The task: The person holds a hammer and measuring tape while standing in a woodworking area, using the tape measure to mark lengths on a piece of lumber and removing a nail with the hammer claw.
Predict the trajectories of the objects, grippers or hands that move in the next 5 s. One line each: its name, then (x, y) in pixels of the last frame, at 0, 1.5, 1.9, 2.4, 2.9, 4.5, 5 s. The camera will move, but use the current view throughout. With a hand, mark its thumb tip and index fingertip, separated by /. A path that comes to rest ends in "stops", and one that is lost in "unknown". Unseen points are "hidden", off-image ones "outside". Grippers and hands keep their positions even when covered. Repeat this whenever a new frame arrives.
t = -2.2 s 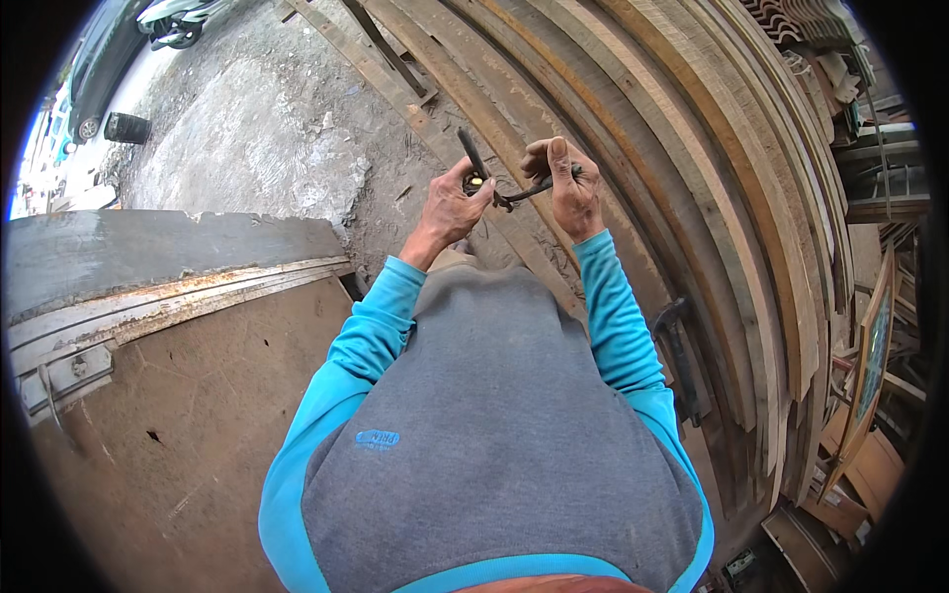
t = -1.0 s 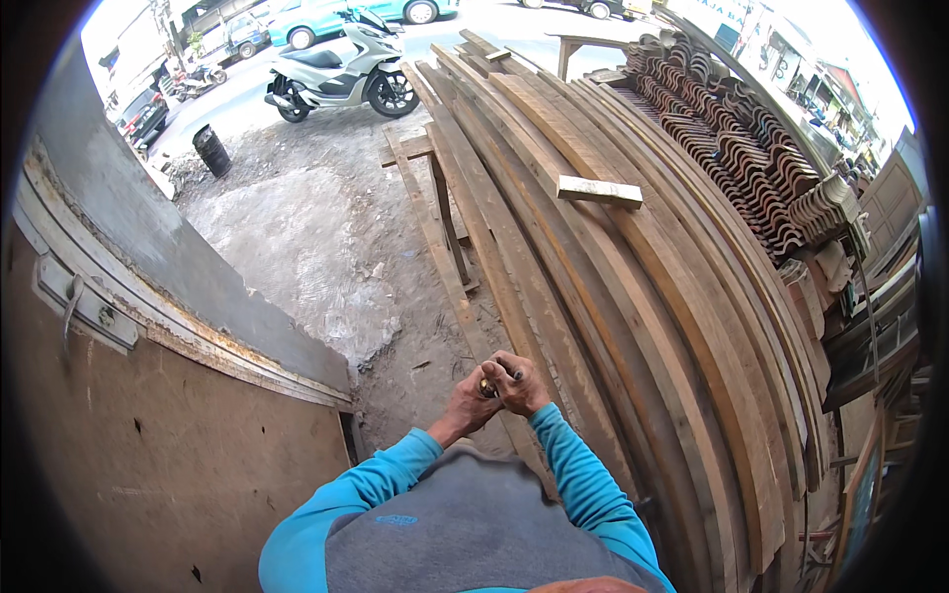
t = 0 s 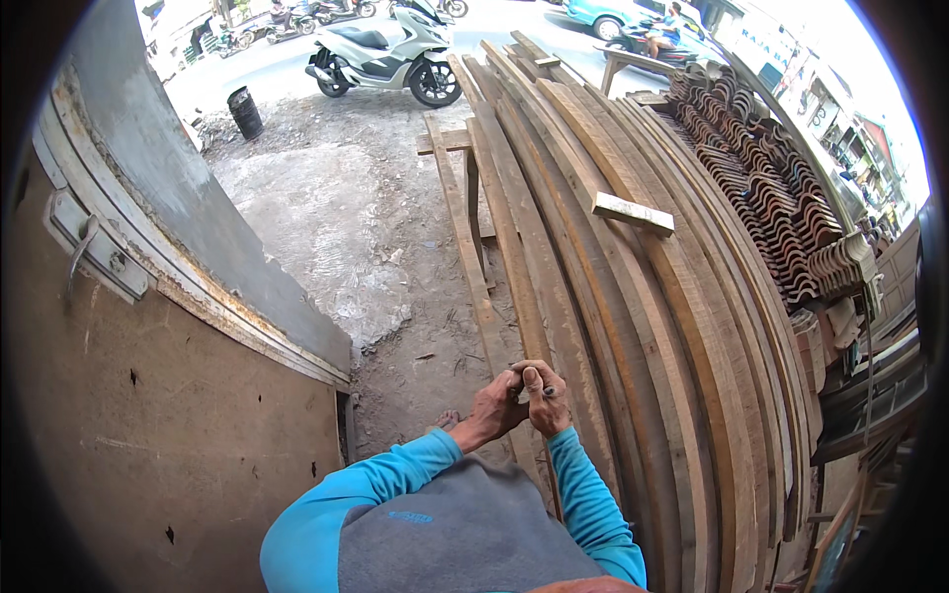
black and yellow tape measure: (517, 390) (506, 390) (455, 394) (466, 354) (470, 379) hidden (446, 347)
dark metal pincers: (537, 391) (510, 351) (525, 360) (535, 352) (584, 395) (596, 510) (518, 537)
long brown wooden plank: (477, 289) (477, 289) (477, 289) (477, 289) (477, 289) (477, 289) (475, 364)
left hand: (536, 404)/(521, 383) (522, 405)/(510, 379) (473, 401)/(461, 393) (484, 357)/(474, 353) (483, 385)/(473, 375) (485, 353)/(469, 363) (478, 334)/(465, 342)
right hand: (527, 370)/(515, 370) (506, 321)/(503, 338) (530, 295)/(522, 317) (572, 322)/(553, 329) (652, 394)/(628, 374) (576, 497)/(587, 497) (500, 492)/(522, 492)

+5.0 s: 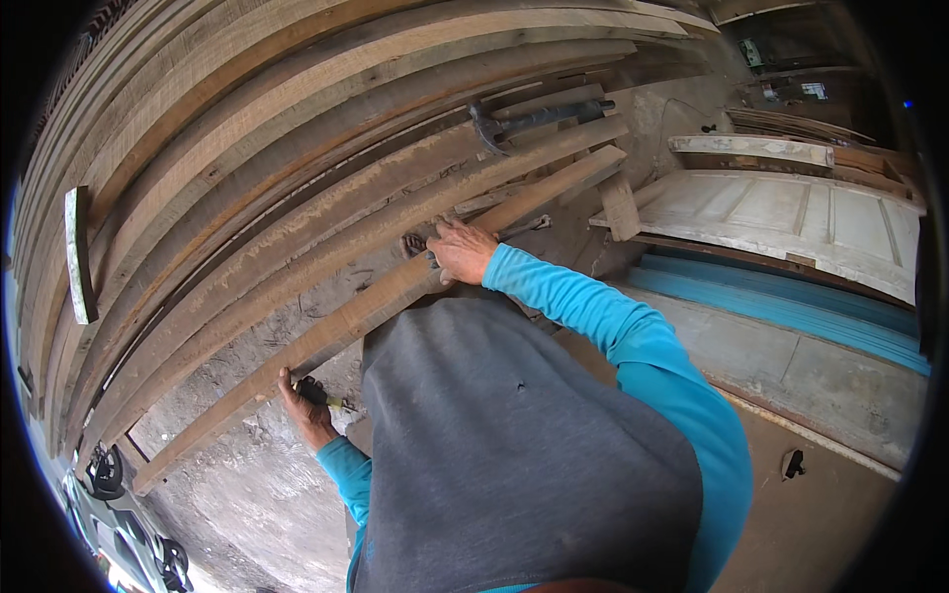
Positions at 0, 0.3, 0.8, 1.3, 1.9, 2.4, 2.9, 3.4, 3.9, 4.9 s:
black and yellow tape measure: (311, 391) (314, 392) (316, 401) (199, 241) (129, 106) (193, 289) (301, 334) (319, 362) (344, 339) (255, 324)
dark metal pincers: (497, 237) (485, 236) (515, 243) (587, 94) outside outside (376, 82) (495, 285) (532, 245) (493, 197)
long brown wooden plank: (311, 348) (307, 357) (288, 359) (164, 163) (129, 110) (215, 72) stops
left hand: (280, 368)/(295, 370) (280, 375)/(296, 370) (286, 384)/(304, 376) (139, 205)/(203, 202) (84, 90)/(128, 76) (153, 239)/(210, 219) (288, 289)/(315, 297) (314, 324)/(322, 329) (351, 315)/(353, 321) (265, 298)/(257, 308)
right hand: (445, 275)/(438, 249) (453, 282)/(443, 256) (514, 261)/(497, 223) (567, 114)/(562, 49) outside outside (337, 135)/(348, 127) (463, 290)/(487, 289) (503, 244)/(509, 246) (479, 203)/(497, 202)

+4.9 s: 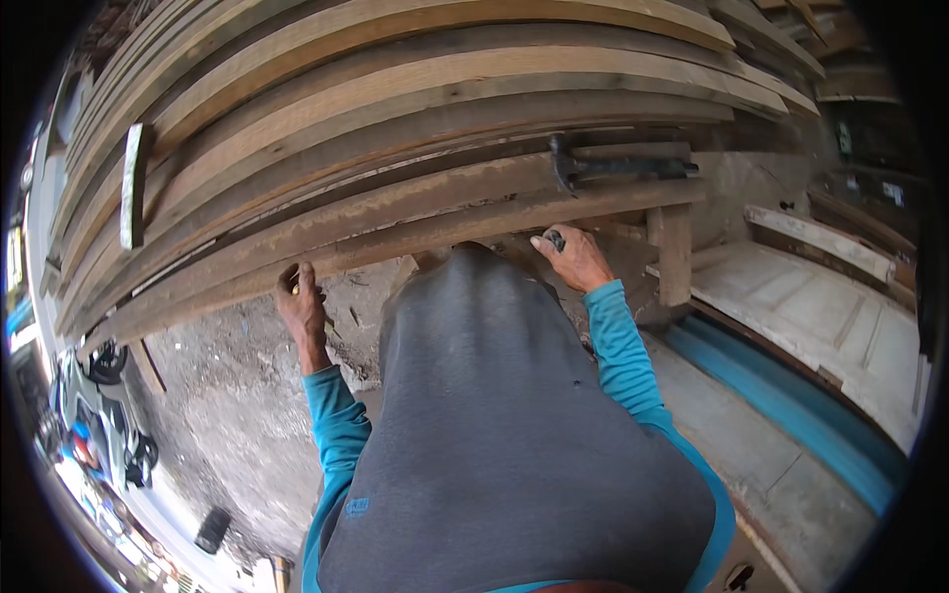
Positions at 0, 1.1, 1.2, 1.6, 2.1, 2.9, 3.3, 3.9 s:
black and yellow tape measure: (294, 280) (310, 244) (314, 228) (213, 142) (225, 144) (302, 272) (289, 259) (338, 341)
dark metal pincers: (556, 239) (654, 119) (639, 73) (560, 51) (574, 51) stops
claw hammer: (618, 166) (618, 166) (618, 166) (618, 166) (620, 171) (538, 190) (542, 176) (592, 281)
long wooden plank with flaky surface: (334, 222) (334, 222) (334, 222) (334, 222) (334, 222) (280, 237) (269, 232) (315, 316)
left hand: (310, 261)/(300, 265) (332, 228)/(317, 217) (337, 202)/(319, 194) (240, 117)/(210, 118) (235, 128)/(212, 122) (266, 250)/(286, 246) (253, 240)/(276, 237) (304, 320)/(324, 311)
right hand: (541, 240)/(558, 243) (591, 96)/(589, 73) (566, 63)/(573, 42) (537, 84)/(562, 39) (621, 185)/(616, 154) (544, 197)/(532, 158) (550, 188)/(542, 146) (592, 275)/(588, 242)

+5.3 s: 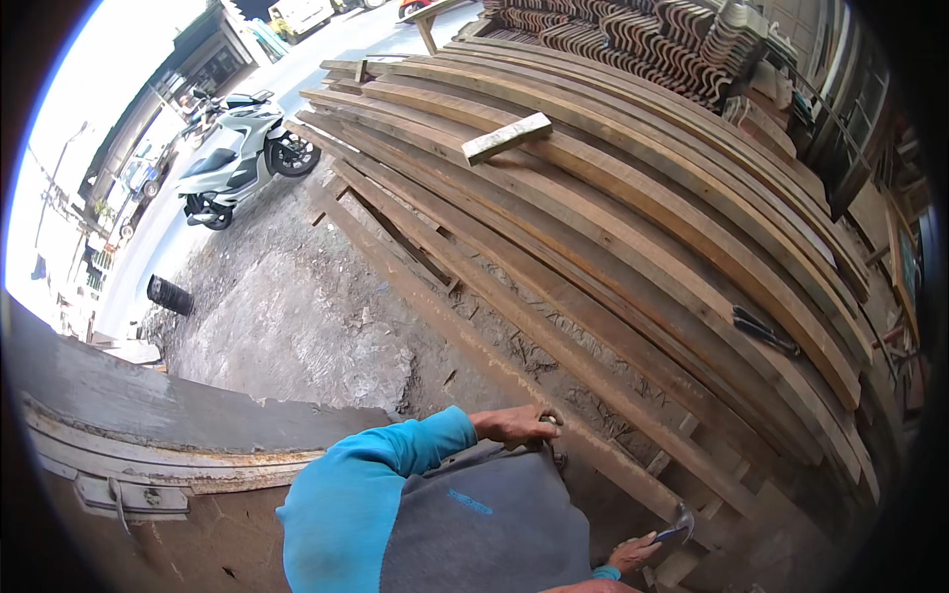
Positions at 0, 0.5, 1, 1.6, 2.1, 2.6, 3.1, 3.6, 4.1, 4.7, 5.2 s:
black and yellow tape measure: (549, 421) (590, 425) (617, 434) (610, 432) (590, 437) (575, 450) (580, 451) (585, 456) (586, 455) (587, 454) (601, 423)
claw hammer: (661, 535) (659, 540) (651, 545) (627, 553) (654, 561) outside outside outside (703, 592) (703, 592) outside
long wooden plank with flaky surface: (467, 341) (469, 334) (479, 346) (484, 351) (571, 436) (557, 441) (561, 440) (566, 444) (565, 442) (568, 440) (579, 424)
left hand: (557, 430)/(557, 428) (591, 444)/(596, 421) (602, 457)/(619, 429) (589, 442)/(601, 419) (579, 458)/(589, 437) (569, 467)/(580, 449) (575, 468)/(585, 450) (581, 472)/(591, 454) (582, 471)/(591, 453) (581, 470)/(590, 450) (592, 447)/(597, 422)
right hand: (655, 532)/(657, 538) (659, 532)/(648, 532) (655, 544)/(653, 536) (630, 546)/(623, 541) (647, 558)/(635, 561) outside outside outside outside (695, 591)/outside (676, 591)/outside

